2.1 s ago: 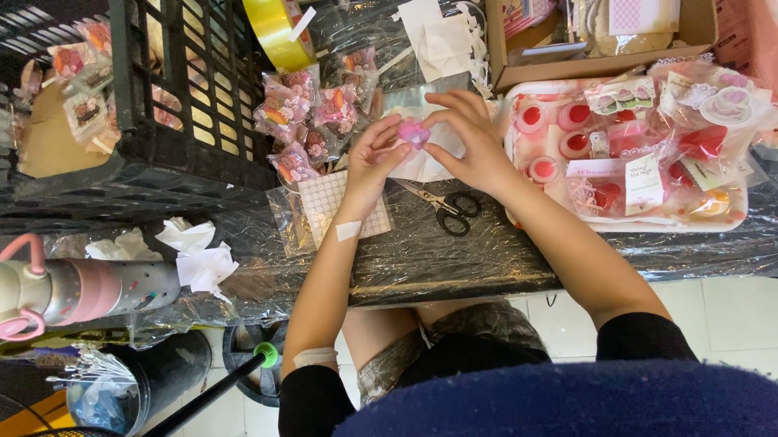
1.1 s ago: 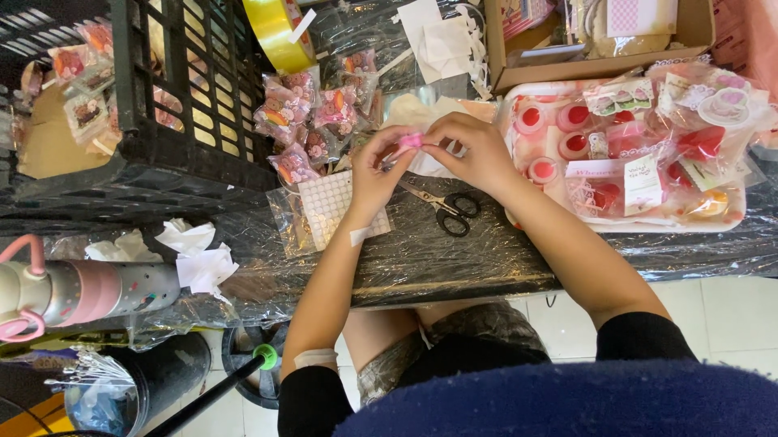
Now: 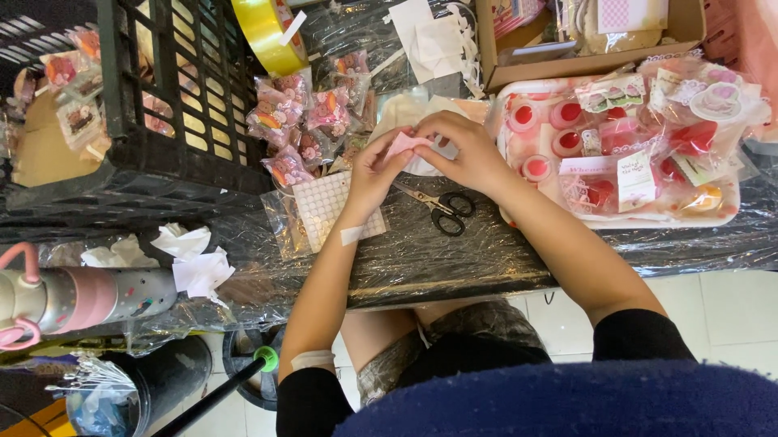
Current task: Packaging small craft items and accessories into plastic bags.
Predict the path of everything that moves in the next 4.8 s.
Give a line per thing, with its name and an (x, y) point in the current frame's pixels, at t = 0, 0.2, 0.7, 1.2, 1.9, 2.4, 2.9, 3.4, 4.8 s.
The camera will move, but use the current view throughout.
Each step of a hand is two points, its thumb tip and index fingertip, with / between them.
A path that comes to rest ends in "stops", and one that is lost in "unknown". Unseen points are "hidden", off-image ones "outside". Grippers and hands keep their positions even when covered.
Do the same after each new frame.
small clear bag with pink card and trinkets: (406, 144) (405, 148) (411, 150) (412, 159) (414, 163) (415, 160) (416, 143) (406, 144) (331, 164)
left hand: (409, 154)/(408, 128) (407, 154)/(408, 128) (409, 154)/(409, 131) (401, 146)/(408, 136) (396, 147)/(396, 137) (389, 143)/(396, 135) (409, 156)/(401, 127) (400, 152)/(393, 126) (397, 148)/(401, 131)
right hand: (417, 152)/(420, 137) (416, 157)/(417, 141) (418, 165)/(409, 142) (424, 141)/(444, 126) (432, 138)/(428, 132) (433, 143)/(425, 143) (423, 149)/(430, 119) (428, 140)/(426, 117) (433, 136)/(427, 120)

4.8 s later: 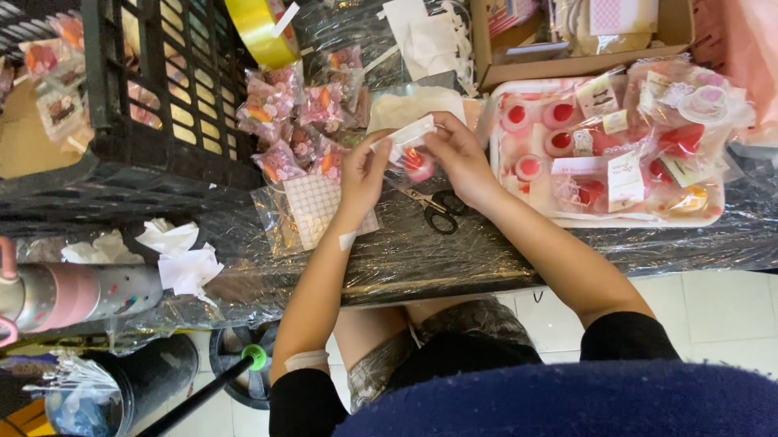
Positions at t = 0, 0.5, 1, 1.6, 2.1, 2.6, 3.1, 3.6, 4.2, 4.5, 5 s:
right hand: (430, 136)/(425, 119) (428, 134)/(425, 123) (429, 135)/(426, 130) (428, 139)/(431, 129) (427, 142)/(427, 134) (424, 144)/(427, 124) (440, 126)/(437, 114) (436, 126)/(435, 123) (437, 127)/(437, 125) (438, 135)/(438, 117) (419, 152)/(422, 144)

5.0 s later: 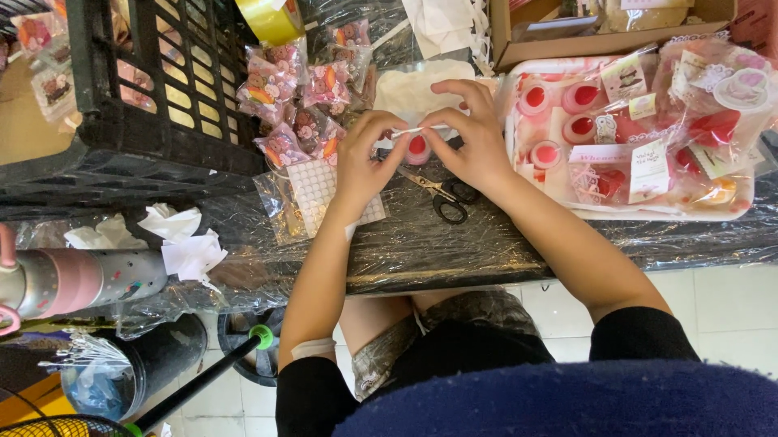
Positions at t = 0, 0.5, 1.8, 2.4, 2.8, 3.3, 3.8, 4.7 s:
right hand: (426, 134)/(430, 125) (430, 129)/(430, 116) (454, 102)/(433, 96) (437, 116)/(440, 106) (427, 133)/(427, 124) (426, 141)/(427, 132) (426, 138)/(428, 131) (430, 138)/(434, 114)

